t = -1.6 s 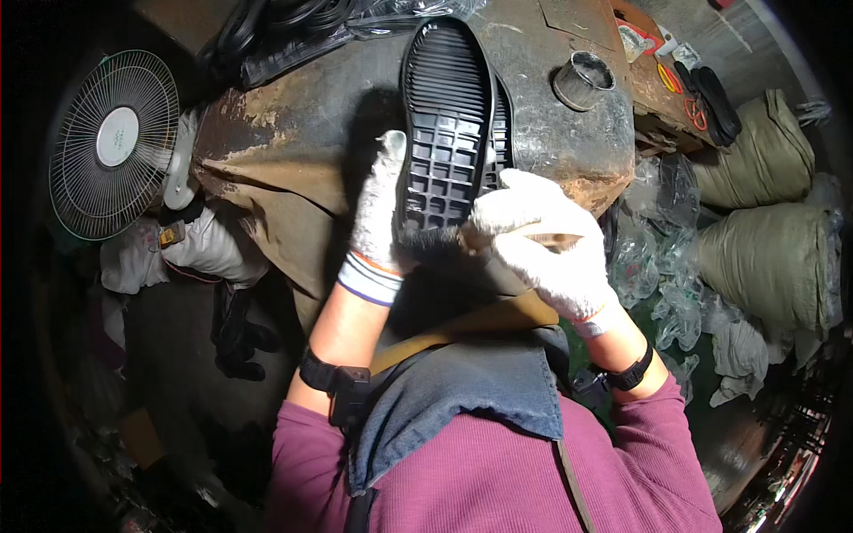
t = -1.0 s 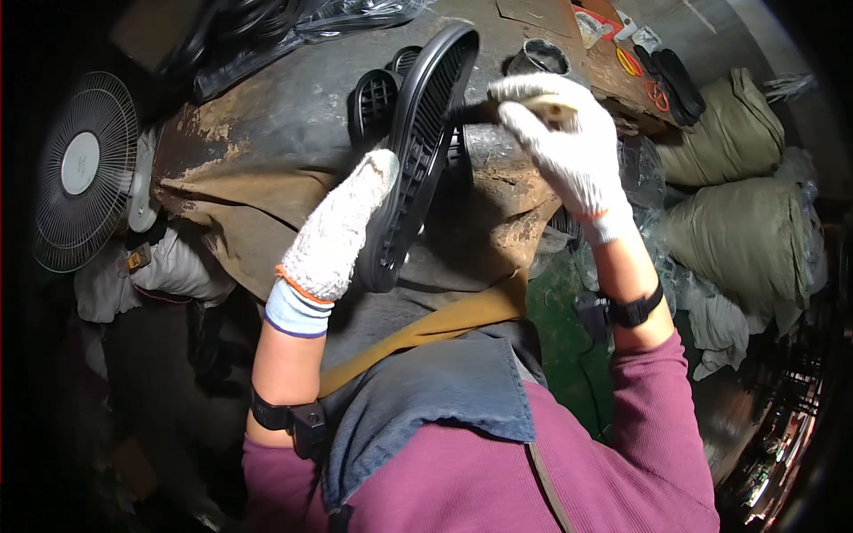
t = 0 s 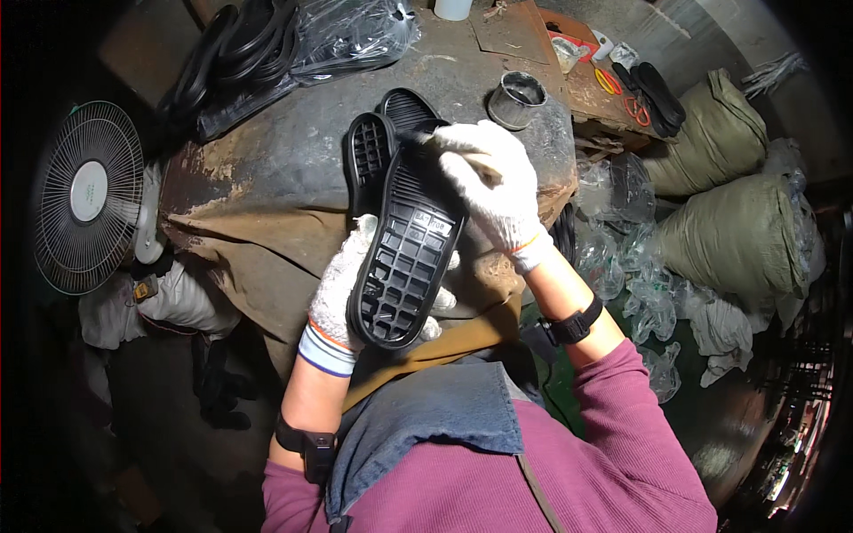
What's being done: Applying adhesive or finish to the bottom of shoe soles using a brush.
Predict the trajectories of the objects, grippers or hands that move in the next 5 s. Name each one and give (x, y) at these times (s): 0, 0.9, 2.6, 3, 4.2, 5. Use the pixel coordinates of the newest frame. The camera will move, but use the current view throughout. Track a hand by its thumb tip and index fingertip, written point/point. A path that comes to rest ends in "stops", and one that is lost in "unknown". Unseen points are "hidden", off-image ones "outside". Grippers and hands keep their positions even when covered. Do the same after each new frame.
wooden-handled brush: (456, 151) (389, 271) (437, 125) (553, 83) (531, 93) (467, 91)
black rubber shoe sole: (411, 237) (371, 191) (181, 380) hidden hidden hidden
black rubber shoe sole: (368, 163) (368, 163) (368, 163) (368, 163) (354, 93) (423, 189)
left hand: (360, 220)/(434, 226) (337, 206)/(386, 187) (191, 407)/(189, 365) (283, 247)/(282, 220) (270, 160)/(303, 145) (395, 207)/(440, 192)
right hand: (448, 163)/(444, 147) (404, 285)/(386, 262) (453, 118)/(441, 99) (564, 84)/(557, 70) (535, 75)/(528, 82) (488, 92)/(475, 78)

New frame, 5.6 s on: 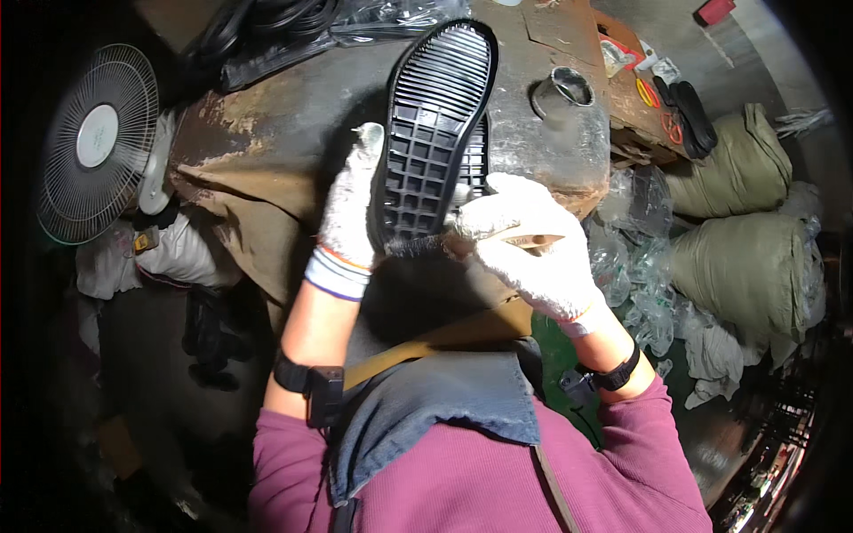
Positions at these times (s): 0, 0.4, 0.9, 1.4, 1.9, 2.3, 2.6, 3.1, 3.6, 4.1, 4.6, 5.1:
wooden-handled brush: (469, 244) (527, 166) (546, 115) (526, 117) (469, 126) (415, 243) (427, 292) (468, 183) (460, 126) (527, 102) (591, 89) (608, 92)
black rubber shoe sole: (431, 137) (438, 153) (440, 199) (436, 206) (425, 212) (402, 178) (351, 147) (412, 166) (214, 316) hidden hidden hidden
black rubber shoe sole: (476, 157) (476, 157) (476, 157) (476, 157) (476, 157) (476, 157) (476, 157) (476, 157) (476, 157) (476, 157) (471, 138) (447, 164)
left hand: (368, 131)/(438, 137) (392, 197)/(405, 170) (372, 192)/(440, 207) (384, 199)/(451, 193) (374, 191)/(448, 187) (363, 198)/(418, 169) (279, 159)/(378, 145) (372, 235)/(384, 209) (201, 347)/(227, 303) (243, 276)/(252, 255) (473, 170)/(470, 170) (436, 168)/(459, 165)
right hand: (477, 249)/(470, 223) (531, 168)/(524, 148) (531, 117)/(531, 103) (518, 119)/(519, 107) (475, 143)/(466, 123) (419, 263)/(401, 238) (444, 305)/(425, 285) (468, 195)/(464, 172) (487, 135)/(467, 115) (562, 116)/(559, 95) (588, 93)/(590, 91) (617, 93)/(611, 83)

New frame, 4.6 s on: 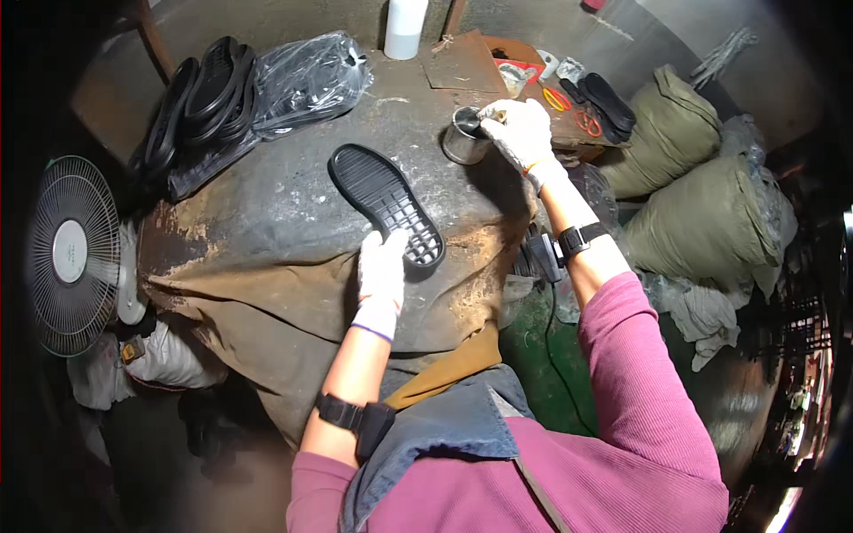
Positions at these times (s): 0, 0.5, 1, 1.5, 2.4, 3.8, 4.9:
wooden-handled brush: (488, 119) (505, 114) (506, 110) (433, 144) (399, 300) (399, 214) (395, 341)
black rubber shoe sole: (386, 205) (373, 233) (280, 195) (394, 254) (345, 225) (374, 291) (291, 247)
left hand: (401, 230)/(400, 230) (364, 241)/(384, 231) (254, 224)/(309, 174) (335, 258)/(399, 250) (305, 247)/(343, 236) (331, 288)/(394, 281) (248, 286)/(314, 263)
right hand: (485, 124)/(488, 120) (514, 112)/(506, 104) (510, 124)/(506, 116) (448, 142)/(436, 134) (407, 304)/(396, 287) (397, 229)/(389, 213) (408, 355)/(387, 343)

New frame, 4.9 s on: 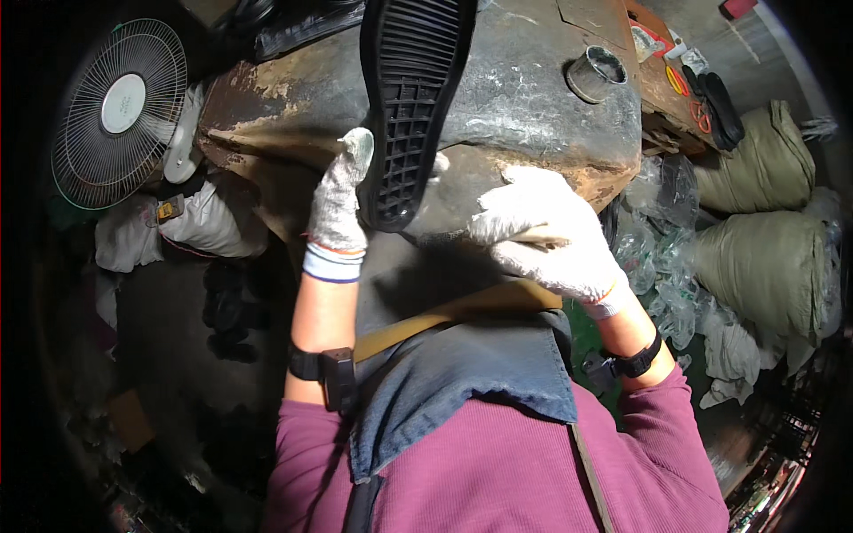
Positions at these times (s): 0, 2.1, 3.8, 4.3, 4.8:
wooden-handled brush: (490, 236) (605, 78) hidden hidden hidden
stack of black shoe soles: hidden (652, 217) (550, 233) (546, 257) (559, 274)
clear plastic bag: hidden hidden (507, 279) (506, 277) (531, 274)
left hand: (341, 131)/(421, 131) (463, 65)/(497, 71) (502, 216)/(496, 216) (510, 248)/(508, 245) (570, 262)/(570, 259)
right hand: (496, 256)/(482, 234) (632, 73)/(623, 53) (574, 239)/(587, 244) (574, 257)/(572, 261) (579, 269)/(580, 270)

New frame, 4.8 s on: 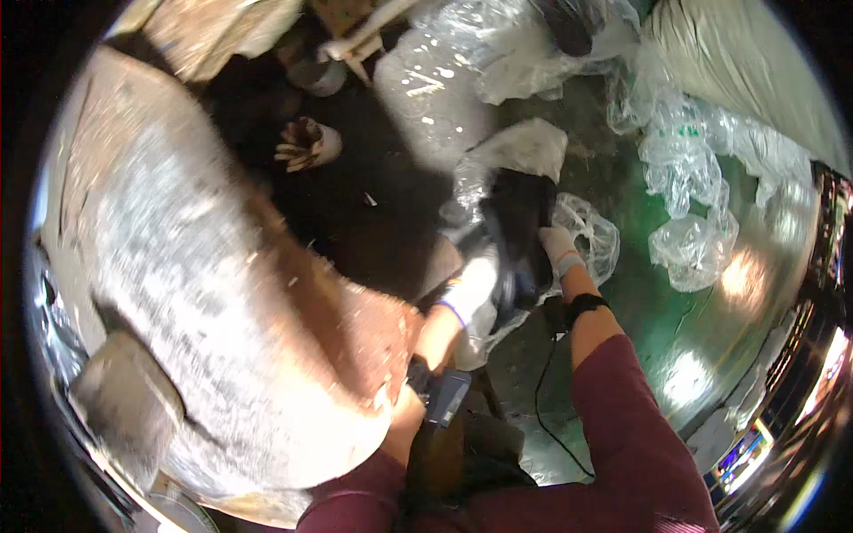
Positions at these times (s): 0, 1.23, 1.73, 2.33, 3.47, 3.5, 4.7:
stack of black shoe soles: (514, 244) (536, 433) (232, 505) (244, 469) (238, 488) stops
clear plastic bag: (473, 313) outside (296, 528) (316, 495) (304, 504) (303, 504) (313, 498)
clear plastic bag with green print: (513, 160) hidden (307, 519) (279, 523) (295, 477) (294, 459) hidden
left hand: (509, 257)/(509, 241) outside (235, 517)/(242, 517) (223, 483)/(214, 473) (239, 506)/(217, 482) (240, 504)/(218, 480) (252, 495)/(242, 476)
right hand: (532, 234)/(536, 223) (579, 388)/(549, 382) (256, 503)/(246, 481) (292, 524)/(240, 520) (255, 469)/(222, 454) (246, 454)/(216, 432) outside

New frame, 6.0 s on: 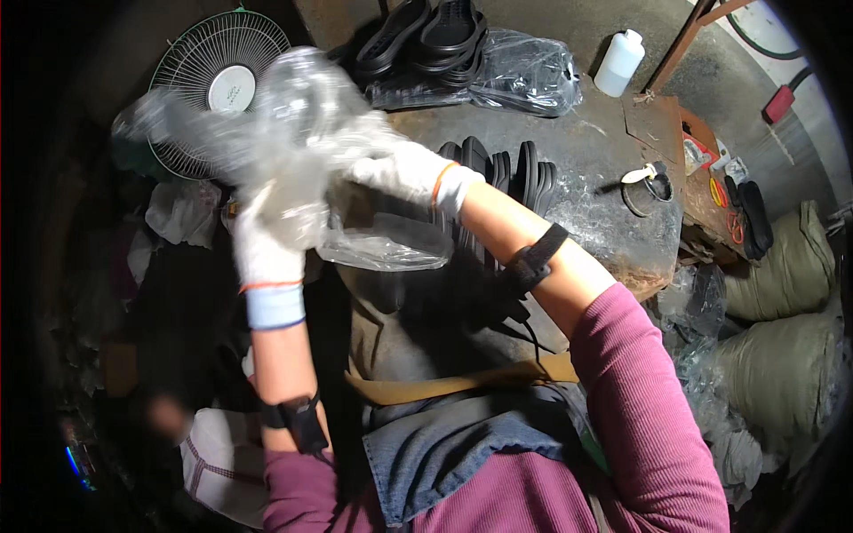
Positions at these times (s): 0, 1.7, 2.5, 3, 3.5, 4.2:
stack of black shoe soles: (490, 187) (454, 235) (519, 239) (518, 248) (505, 256) (515, 239)
left hand: (266, 186)/(285, 168) (402, 241)/(421, 229) (503, 243)/(505, 207) (492, 252)/(522, 235) (461, 352)/(466, 325) (448, 213)/(435, 185)
right hand: (344, 179)/(333, 160) (493, 253)/(537, 208) (537, 240)/(577, 201) (575, 237)/(590, 207) (540, 260)/(587, 212) (569, 257)/(567, 241)

